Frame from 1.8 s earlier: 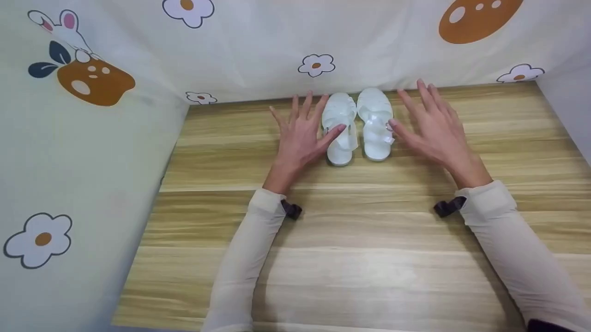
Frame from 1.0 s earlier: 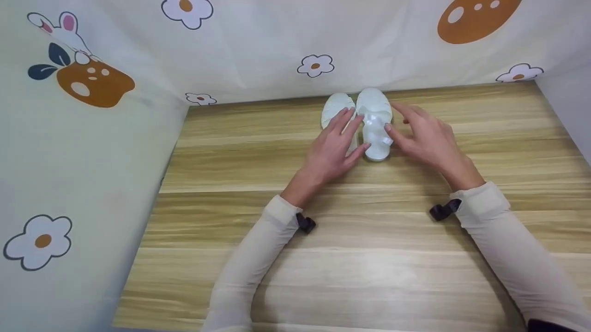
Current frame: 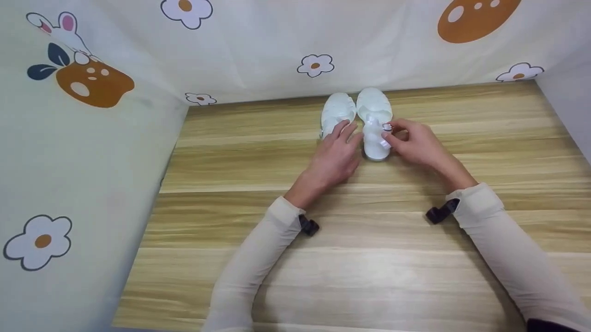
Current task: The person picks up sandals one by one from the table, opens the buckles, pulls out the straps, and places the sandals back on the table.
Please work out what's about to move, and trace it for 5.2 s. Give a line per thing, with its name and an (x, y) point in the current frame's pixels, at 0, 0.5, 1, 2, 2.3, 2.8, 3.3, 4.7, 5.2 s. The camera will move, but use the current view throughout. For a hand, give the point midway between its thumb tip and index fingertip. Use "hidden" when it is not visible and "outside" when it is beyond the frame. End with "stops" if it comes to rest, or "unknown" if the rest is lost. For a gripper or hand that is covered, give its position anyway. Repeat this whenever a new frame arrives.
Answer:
white buckle sandal: (375, 124) (374, 125) (380, 123) (378, 157) (379, 165) (376, 174) stops
left hand: (355, 147) (356, 152) (367, 145) (362, 177) (367, 182) (363, 197) (371, 183) (389, 188) (390, 187)
right hand: (380, 135) (381, 134) (387, 135) (388, 173) (389, 180) (386, 194) (388, 193) (396, 192) (398, 192)

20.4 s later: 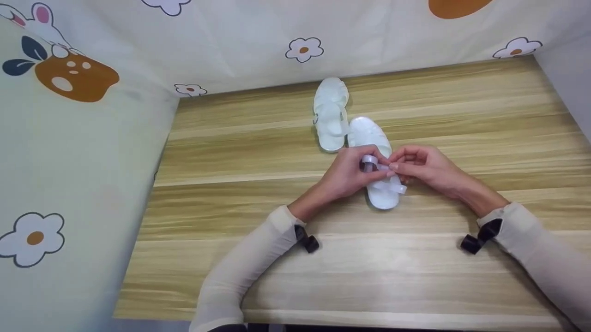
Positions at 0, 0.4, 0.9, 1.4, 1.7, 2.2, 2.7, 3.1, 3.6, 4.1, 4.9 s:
white buckle sandal: (375, 163) (375, 163) (375, 163) (377, 163) (375, 163) (374, 157) (382, 125) (381, 104) (375, 106) stops
left hand: (385, 172) (383, 172) (374, 159) (362, 156) (371, 165) (374, 163) (392, 135) (400, 115) (391, 108) (387, 111) (314, 101)
right hand: (387, 169) (387, 167) (386, 169) (382, 170) (382, 168) (378, 163) (387, 132) (386, 110) (377, 108) (389, 103) (364, 100)

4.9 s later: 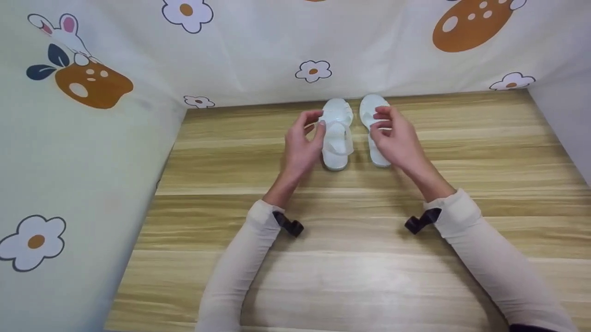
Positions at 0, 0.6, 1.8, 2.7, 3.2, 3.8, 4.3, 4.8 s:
white buckle sandal: (336, 134) (335, 134) (339, 135) (348, 161) stops
left hand: (321, 120) (318, 131) (323, 140) (333, 167) (334, 171) stops
right hand: (369, 121) (339, 139) (340, 149) (349, 173) (350, 177) (357, 159) (342, 177) (340, 177)

